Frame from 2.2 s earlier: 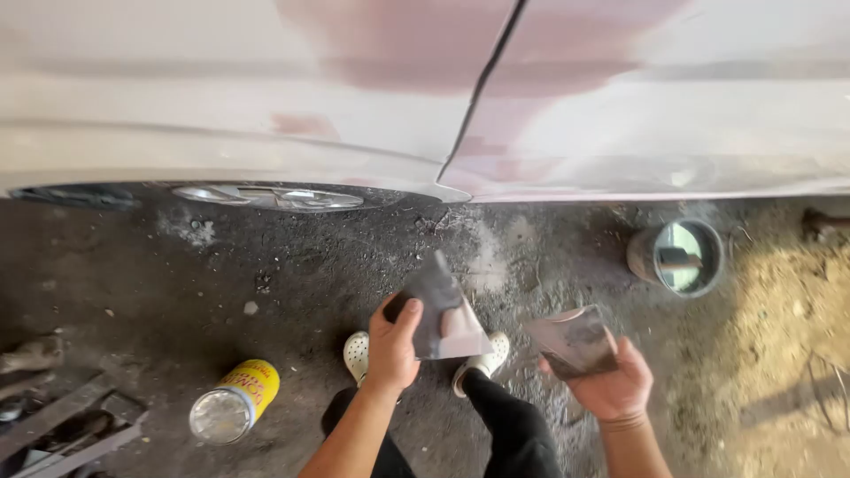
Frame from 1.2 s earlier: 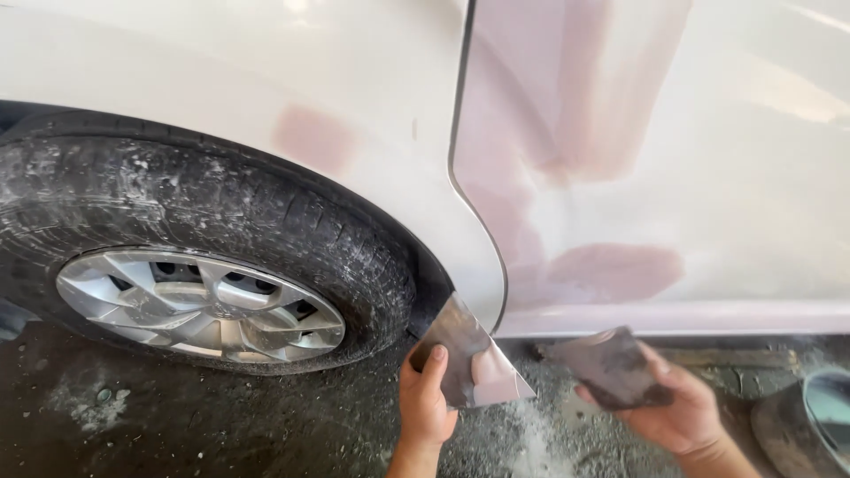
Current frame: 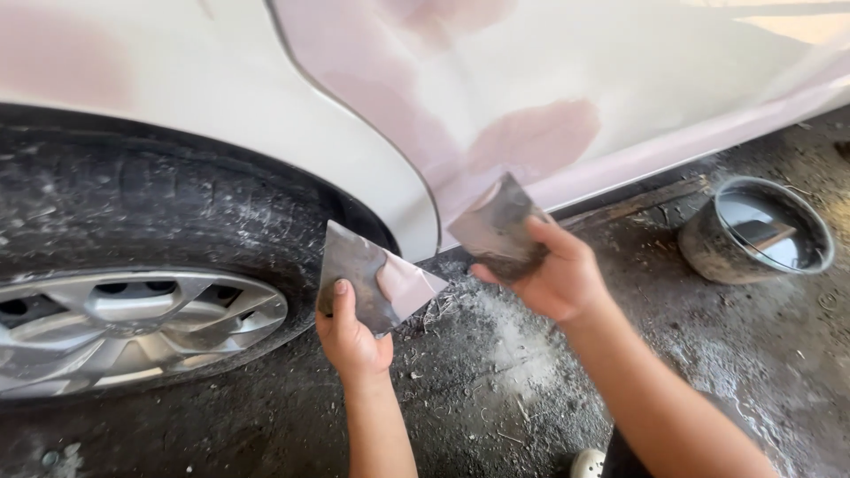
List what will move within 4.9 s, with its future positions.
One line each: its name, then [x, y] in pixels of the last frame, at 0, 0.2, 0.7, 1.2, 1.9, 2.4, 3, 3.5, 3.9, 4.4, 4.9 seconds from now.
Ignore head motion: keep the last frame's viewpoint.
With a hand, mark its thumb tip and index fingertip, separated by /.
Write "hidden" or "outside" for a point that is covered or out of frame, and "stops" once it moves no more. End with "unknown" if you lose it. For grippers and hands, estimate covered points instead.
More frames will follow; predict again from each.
wide metal scraper with pink filler: [372, 279] [379, 281] [382, 281] [382, 279] [374, 278] [392, 277] [379, 273] [313, 285] [314, 287] [318, 290] [468, 282]
small metal putty spreader: [502, 228] [509, 206] [515, 137] [509, 181] [512, 151] [446, 289] [435, 286] [494, 226] [488, 197] [464, 206] [503, 288]
left hand: [341, 283]/[340, 260] [346, 284]/[345, 263] [350, 283]/[349, 266] [349, 280]/[351, 261] [343, 279]/[344, 261] [365, 276]/[368, 262] [364, 278]/[371, 265] [285, 303]/[280, 286] [286, 300]/[282, 279] [291, 303]/[288, 283] [434, 271]/[441, 254]
right hand: [527, 218]/[502, 196] [510, 221]/[510, 183] [505, 178]/[491, 130] [513, 208]/[501, 166] [511, 174]/[519, 124] [454, 305]/[418, 275] [437, 314]/[415, 291] [493, 244]/[500, 213] [474, 215]/[494, 182] [448, 232]/[470, 195] [528, 310]/[510, 268]

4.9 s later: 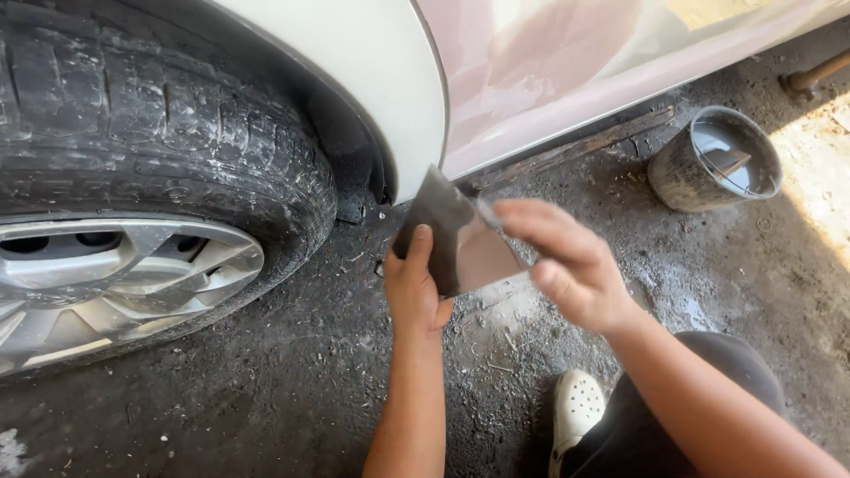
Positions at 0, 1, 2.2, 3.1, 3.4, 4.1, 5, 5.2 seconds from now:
wide metal scraper with pink filler: [454, 239] [438, 248] [371, 256] [369, 256] [381, 251] [356, 260] [362, 259] [366, 257]
small metal putty spreader: [511, 234] [502, 245] [465, 130] [487, 113] [475, 190] [468, 144] [473, 146] [464, 149]
left hand: [420, 229]/[422, 213] [420, 242]/[421, 229] [356, 272]/[354, 259] [353, 270]/[348, 256] [358, 264]/[356, 251] [342, 282]/[335, 265] [349, 278]/[342, 263] [352, 276]/[347, 261]
right hand: [540, 253]/[517, 211] [533, 286]/[502, 269] [463, 161]/[443, 154] [475, 147]/[456, 140] [489, 214]/[462, 185] [463, 173]/[445, 161] [472, 174]/[450, 163] [462, 175]/[443, 165]

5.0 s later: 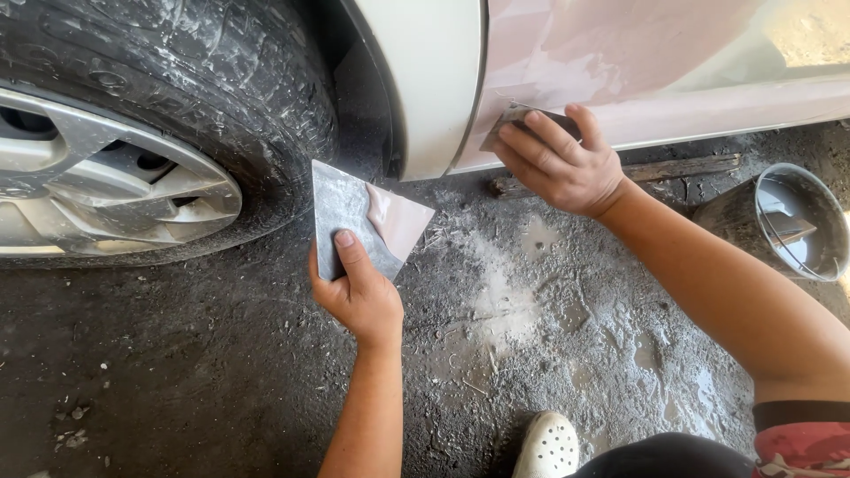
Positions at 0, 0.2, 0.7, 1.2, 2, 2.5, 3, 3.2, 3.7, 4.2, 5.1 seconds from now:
wide metal scraper with pink filler: [364, 220] [368, 220] [370, 221] [370, 222] [393, 228] [398, 228] [398, 231] [405, 227] [424, 225] [431, 228] [387, 227]
small metal putty spreader: [523, 130] [512, 131] [514, 138] [526, 119] [504, 190] [514, 123] [537, 120] [560, 162] [530, 220] [487, 259] [571, 187]
left hand: [342, 236]/[341, 219] [346, 234]/[347, 218] [347, 235]/[350, 217] [349, 235]/[352, 219] [357, 224]/[363, 197] [367, 225]/[372, 207] [365, 226]/[368, 211] [377, 225]/[381, 211] [399, 225]/[406, 211] [426, 240]/[422, 221] [363, 239]/[360, 224]
right hand: [513, 162]/[492, 143] [501, 161]/[483, 143] [502, 167]/[482, 151] [505, 155]/[485, 137] [508, 224]/[481, 205] [506, 154]/[490, 140] [530, 144]/[517, 130] [551, 200]/[554, 159] [530, 265]/[500, 232] [502, 308]/[469, 280] [595, 199]/[578, 179]

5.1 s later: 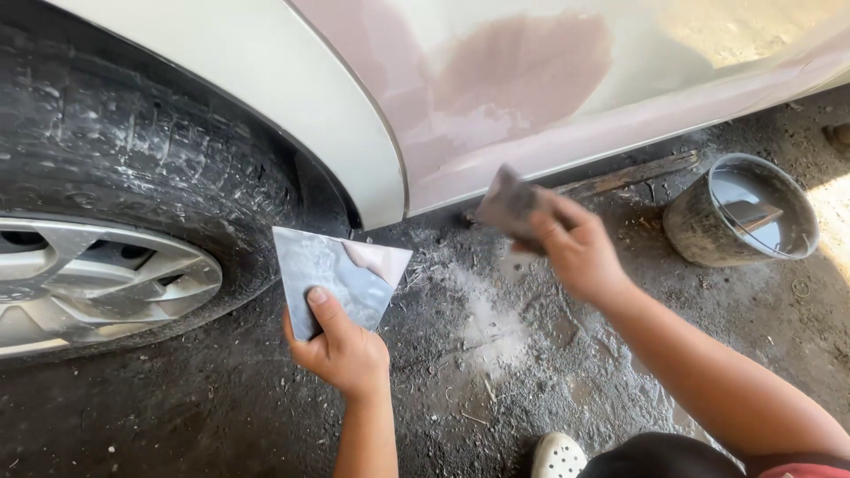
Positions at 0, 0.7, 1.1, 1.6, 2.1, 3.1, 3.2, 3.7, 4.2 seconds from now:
wide metal scraper with pink filler: [337, 278] [347, 276] [353, 272] [354, 269] [392, 263] [357, 271] stops
small metal putty spreader: [511, 208] [537, 89] [525, 119] [498, 126] [477, 264] [565, 74] [551, 102] [573, 91] [530, 35]
left hand: [313, 295]/[312, 279] [326, 286]/[325, 276] [330, 281]/[334, 270] [332, 279]/[338, 269] [358, 260]/[363, 243] [335, 280]/[336, 270] [337, 279]/[337, 269] [336, 280]/[338, 272] [336, 277]/[335, 259]
right hand: [534, 216]/[518, 199] [531, 123]/[514, 86] [528, 156]/[508, 115] [486, 149]/[476, 111] [492, 282]/[450, 252] [552, 110]/[542, 67] [535, 129]/[529, 94] [557, 132]/[541, 103] [530, 79]/[494, 66]

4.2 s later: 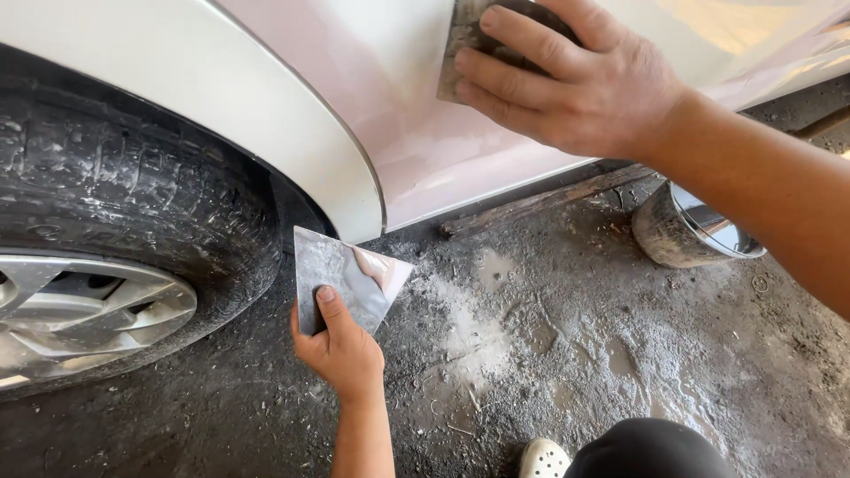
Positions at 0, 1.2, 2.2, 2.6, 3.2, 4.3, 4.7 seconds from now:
wide metal scraper with pink filler: [344, 279] [354, 271] [370, 276] [377, 278] [417, 292] [358, 291] [359, 293]
small metal putty spreader: [494, 46] [501, 37] [481, 276] [492, 266] [493, 302] [466, 91] [507, 77]
right hand: [498, 88]/[462, 77] [494, 87]/[461, 63] [481, 301]/[473, 265] [493, 297]/[476, 257] [497, 349]/[471, 326] [468, 131]/[445, 114] [494, 128]/[475, 108]

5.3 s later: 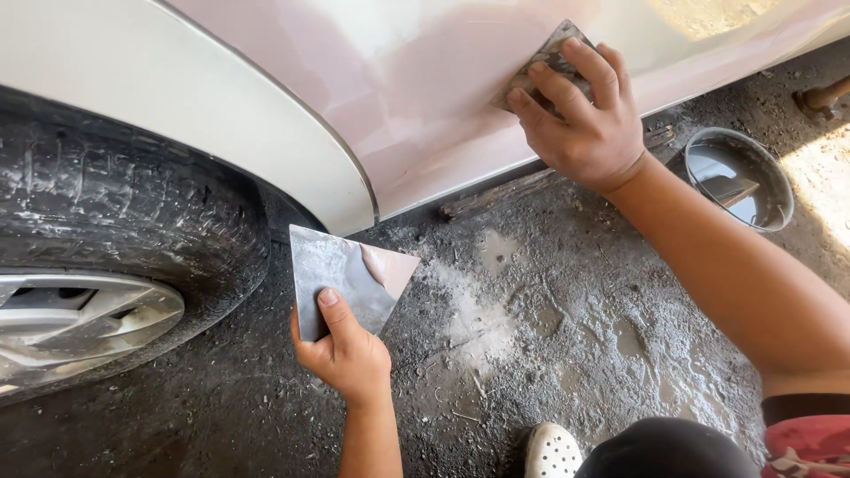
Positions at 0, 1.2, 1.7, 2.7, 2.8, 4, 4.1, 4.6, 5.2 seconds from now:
wide metal scraper with pink filler: [345, 279] [347, 277] [383, 269] [335, 279] [340, 278] [347, 272] stops
small metal putty spreader: [550, 74] [564, 34] [550, 166] [483, 104] [464, 93] [473, 104] [448, 91] [462, 78] [534, 103]
left hand: [324, 293]/[327, 283] [326, 292]/[325, 280] [348, 276]/[355, 270] [314, 300]/[306, 282] [320, 298]/[313, 282] [327, 288]/[323, 272] [328, 287]/[329, 273] [332, 286]/[337, 271] [331, 285]/[328, 270]
right hand: [541, 114]/[519, 97] [572, 77]/[545, 53] [544, 186]/[532, 153] [484, 144]/[451, 126] [468, 136]/[440, 114] [466, 135]/[448, 114] [448, 132]/[423, 115] [445, 126]/[422, 107] [514, 125]/[505, 114]

